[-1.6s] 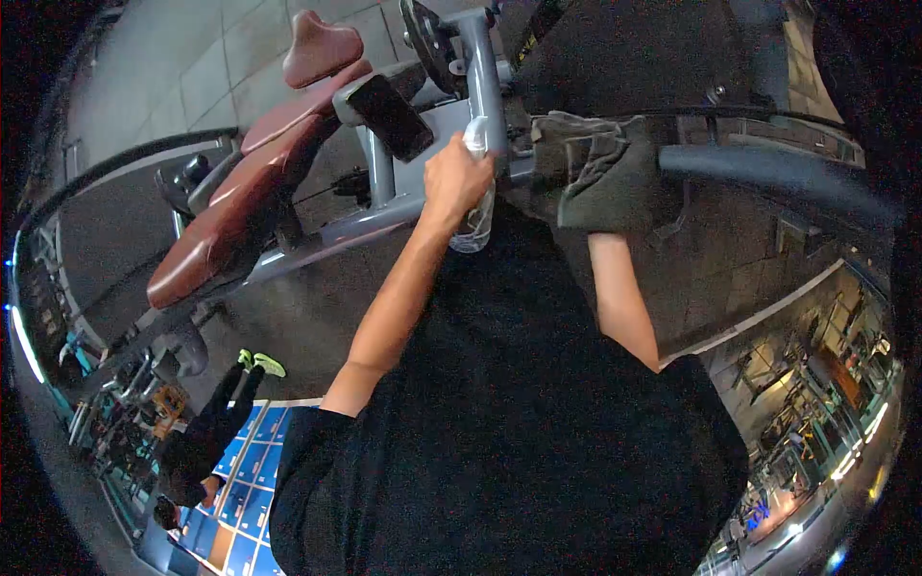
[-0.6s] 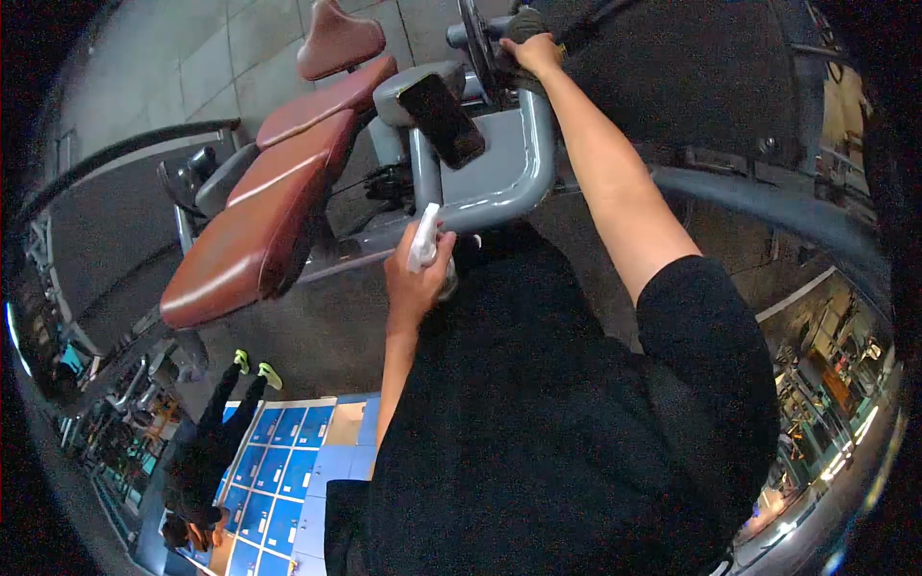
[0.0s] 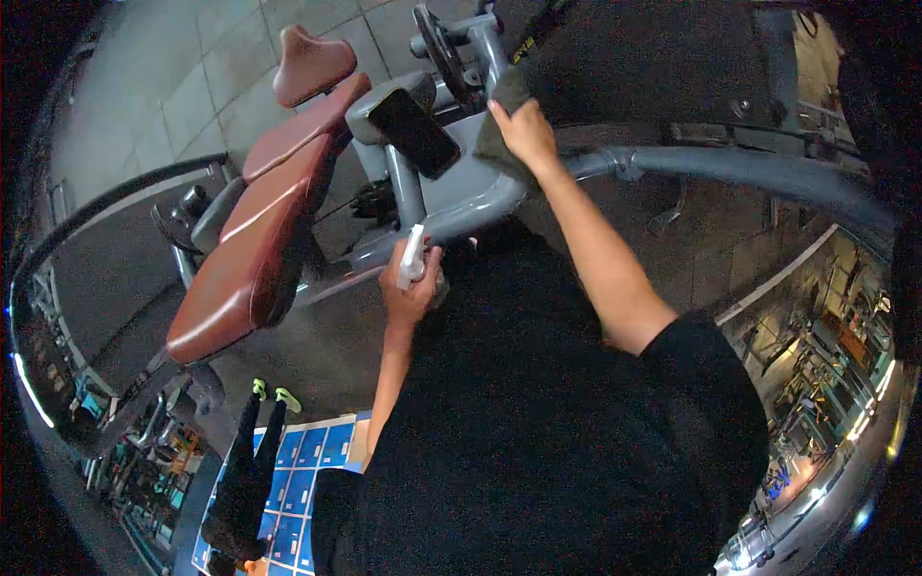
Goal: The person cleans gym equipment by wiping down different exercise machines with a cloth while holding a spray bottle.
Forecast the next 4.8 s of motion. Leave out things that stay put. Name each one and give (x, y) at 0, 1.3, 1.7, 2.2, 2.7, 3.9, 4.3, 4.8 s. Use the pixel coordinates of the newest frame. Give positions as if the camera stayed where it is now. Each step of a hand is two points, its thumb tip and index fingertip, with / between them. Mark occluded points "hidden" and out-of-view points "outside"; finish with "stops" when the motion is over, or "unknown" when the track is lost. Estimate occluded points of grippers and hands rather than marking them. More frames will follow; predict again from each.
dark olive cleaning cloth: (504, 127) (495, 46) (498, 68) (506, 127) (487, 44) (489, 44) (522, 177) (496, 52)
right hand: (489, 105)/(527, 111) (462, 42)/(499, 38) (473, 69)/(519, 58) (489, 109)/(527, 115) (463, 37)/(498, 43) (462, 46)/(495, 47) (506, 165)/(542, 169) (464, 51)/(501, 53)

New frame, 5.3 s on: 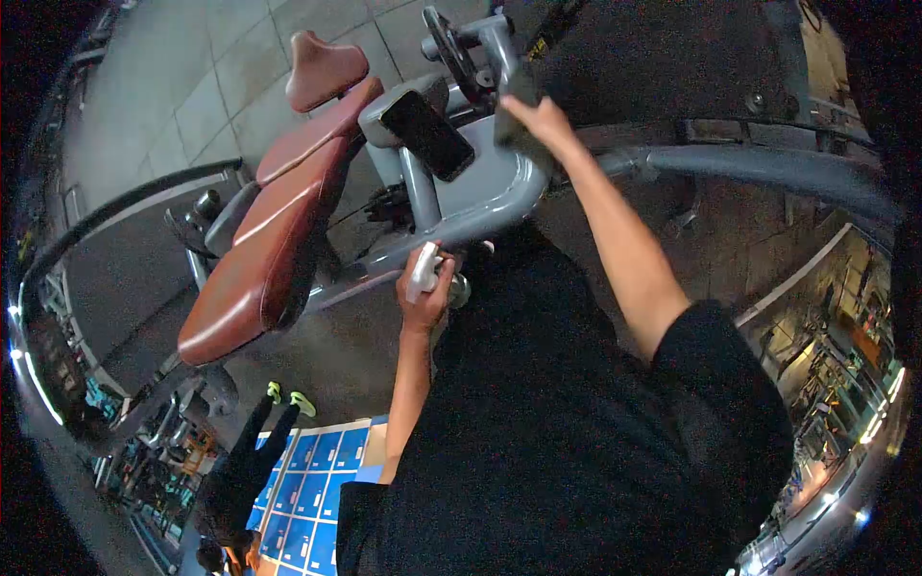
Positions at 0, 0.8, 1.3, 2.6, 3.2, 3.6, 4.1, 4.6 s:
dark olive cleaning cloth: (519, 112) (511, 47) (495, 39) (472, 27) (480, 25) (475, 34) (490, 23) (512, 114)
right hand: (504, 105)/(528, 111) (488, 44)/(488, 50) (475, 53)/(505, 44) (448, 32)/(460, 42) (451, 29)/(463, 43) (457, 23)/(474, 19) (473, 19)/(507, 21) (491, 95)/(526, 99)

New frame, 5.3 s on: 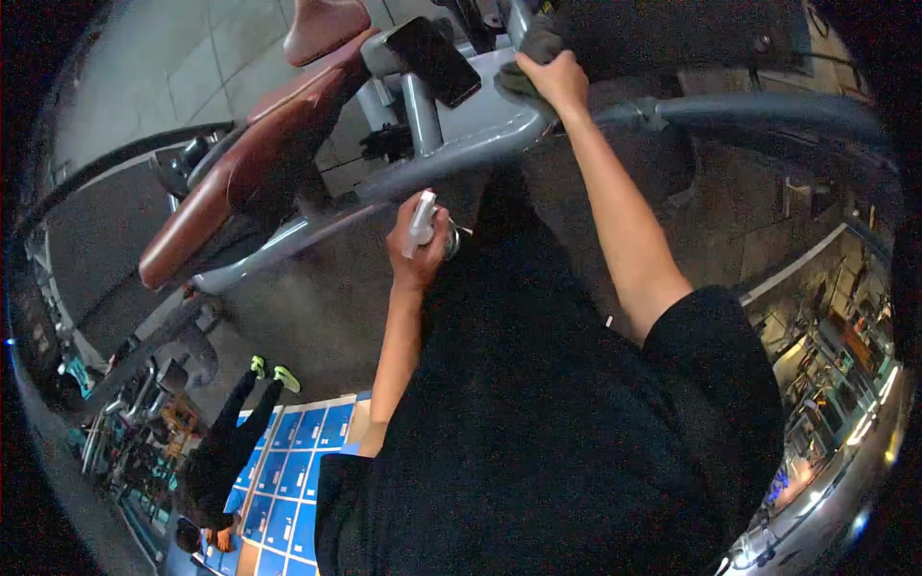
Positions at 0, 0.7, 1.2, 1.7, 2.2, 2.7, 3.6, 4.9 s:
clear spray bottle with white trigger: (429, 229) (335, 323) (357, 295) (352, 252) (370, 240) (401, 269) (312, 328) (205, 303)
dark olive cleaning cloth: (530, 69) (544, 100) (497, 138) (532, 77) (509, 12) (522, 22) (410, 176) (283, 244)
left hand: (444, 211)/(427, 193) (338, 305)/(326, 301) (369, 282)/(354, 268) (363, 235)/(346, 219) (374, 218)/(355, 215) (409, 252)/(396, 245) (321, 316)/(309, 303) (216, 299)/(213, 284)
right hand: (515, 59)/(552, 65) (519, 76)/(543, 79) (500, 114)/(539, 136) (507, 64)/(541, 76) outside/(502, 6) (505, 17)/(514, 23) (417, 152)/(470, 160) (264, 232)/(318, 245)

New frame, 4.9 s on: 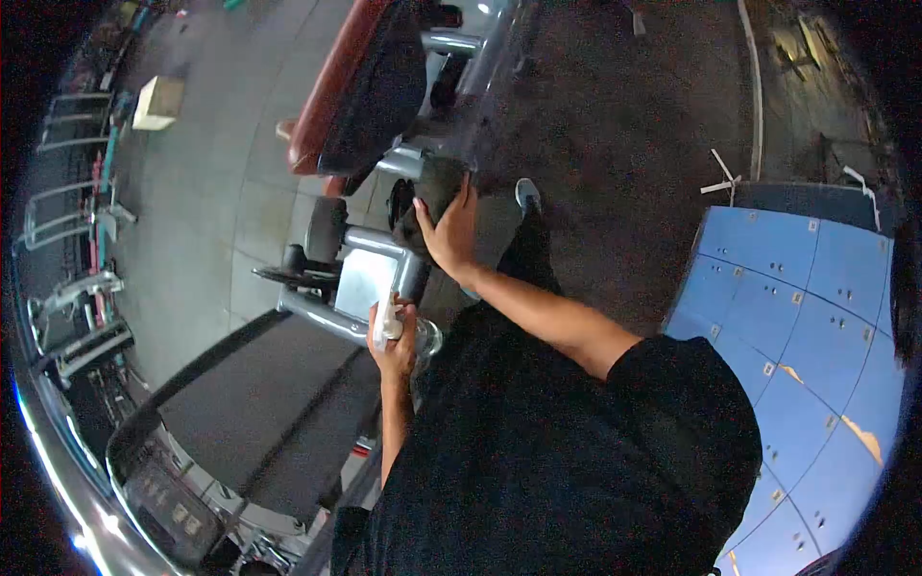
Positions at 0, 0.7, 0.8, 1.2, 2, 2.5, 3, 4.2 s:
clear spray bottle with white trigger: (401, 325) (408, 228) (410, 212) (431, 196) (376, 302) (370, 276) (405, 235) (364, 289)
dark olive cleaning cloth: (439, 194) (462, 53) (477, 29) outside (434, 152) (461, 84) (488, 11) (438, 145)
left hand: (411, 309)/(397, 297) (422, 218)/(410, 204) (427, 199)/(415, 185) (442, 189)/(432, 174) (390, 287)/(378, 274) (383, 262)/(372, 249) (412, 239)/(409, 233) (378, 275)/(368, 260)
right hand: (415, 197)/(469, 169) (467, 20)/(504, 30) (471, 10)/(507, 17) outside (422, 151)/(461, 147) (457, 64)/(486, 76) outside (434, 127)/(475, 121)

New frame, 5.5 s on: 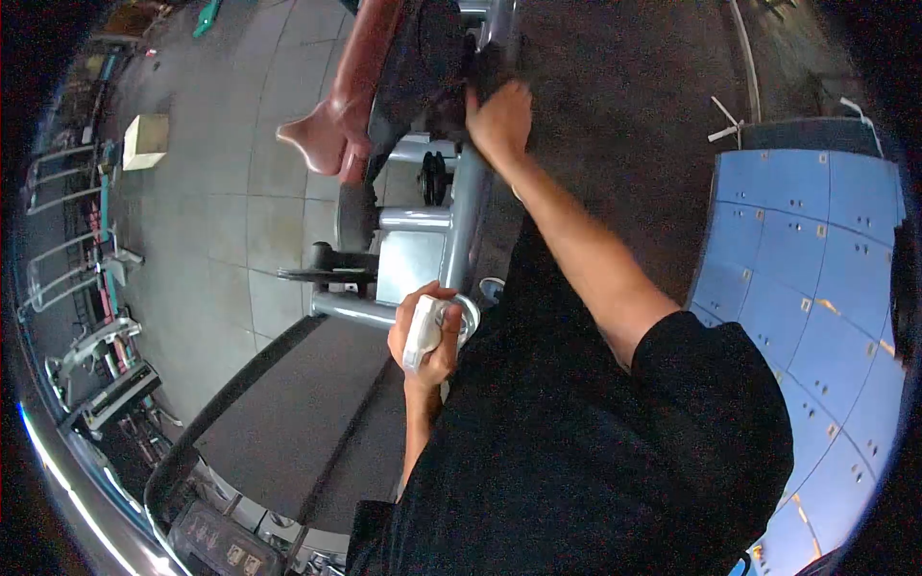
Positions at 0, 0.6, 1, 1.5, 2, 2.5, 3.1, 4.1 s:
clear spray bottle with white trigger: (435, 325) (411, 293) (453, 247) (453, 268) (401, 335) (414, 262) (464, 179) (399, 324)
dark olive cleaning cloth: (480, 89) (496, 46) outside outside (463, 214) (503, 28) outside (473, 130)
left hand: (454, 305)/(432, 285) (428, 271)/(409, 254) (466, 249)/(458, 238) (472, 244)/(450, 229) (420, 315)/(401, 296) (435, 241)/(414, 221) (485, 168)/(475, 149) (419, 301)/(397, 283)
right hand: (466, 91)/(510, 88) (484, 39)/(521, 46) outside outside (455, 198)/(501, 181) (485, 18)/(522, 31) outside (467, 110)/(515, 102)

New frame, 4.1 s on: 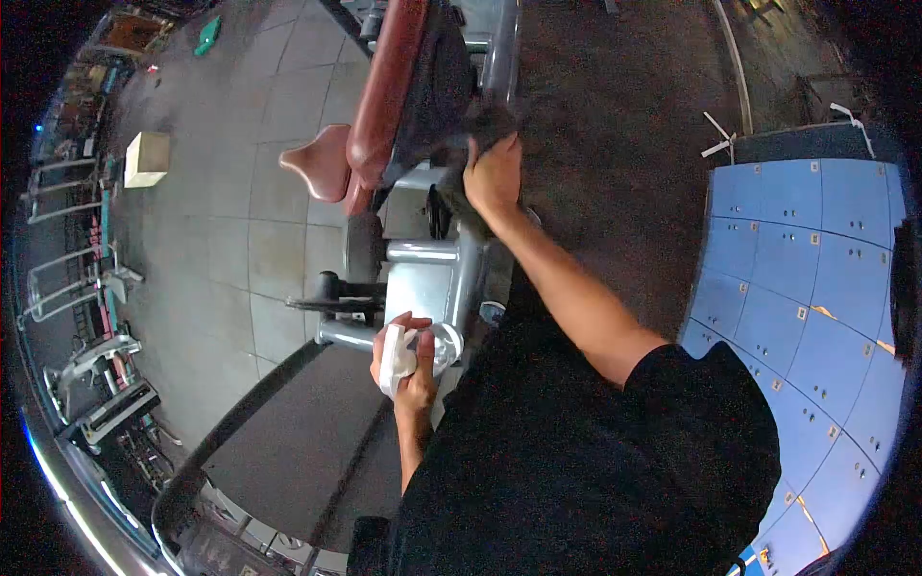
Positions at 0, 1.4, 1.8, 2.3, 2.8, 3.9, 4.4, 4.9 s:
clear spray bottle with white trigger: (409, 354) (451, 376) (429, 417) (462, 389) (455, 418) (427, 415) (422, 407) (446, 440)
dark olive cleaning cloth: (475, 161) (494, 112) (461, 308) (480, 207) (463, 328) (449, 343) (472, 246) (478, 210)
left hand: (428, 332)/(406, 315) (469, 351)/(446, 335) (445, 400)/(426, 385) (479, 373)/(466, 365) (462, 396)/(450, 392) (437, 400)/(419, 388) (428, 388)/(417, 380) (457, 426)/(442, 413)
right hand: (469, 142)/(515, 133) (478, 99)/(523, 92) (453, 294)/(492, 273) (470, 171)/(519, 165) (458, 320)/(482, 293) (437, 338)/(469, 319) (459, 209)/(506, 208) (462, 190)/(513, 184)

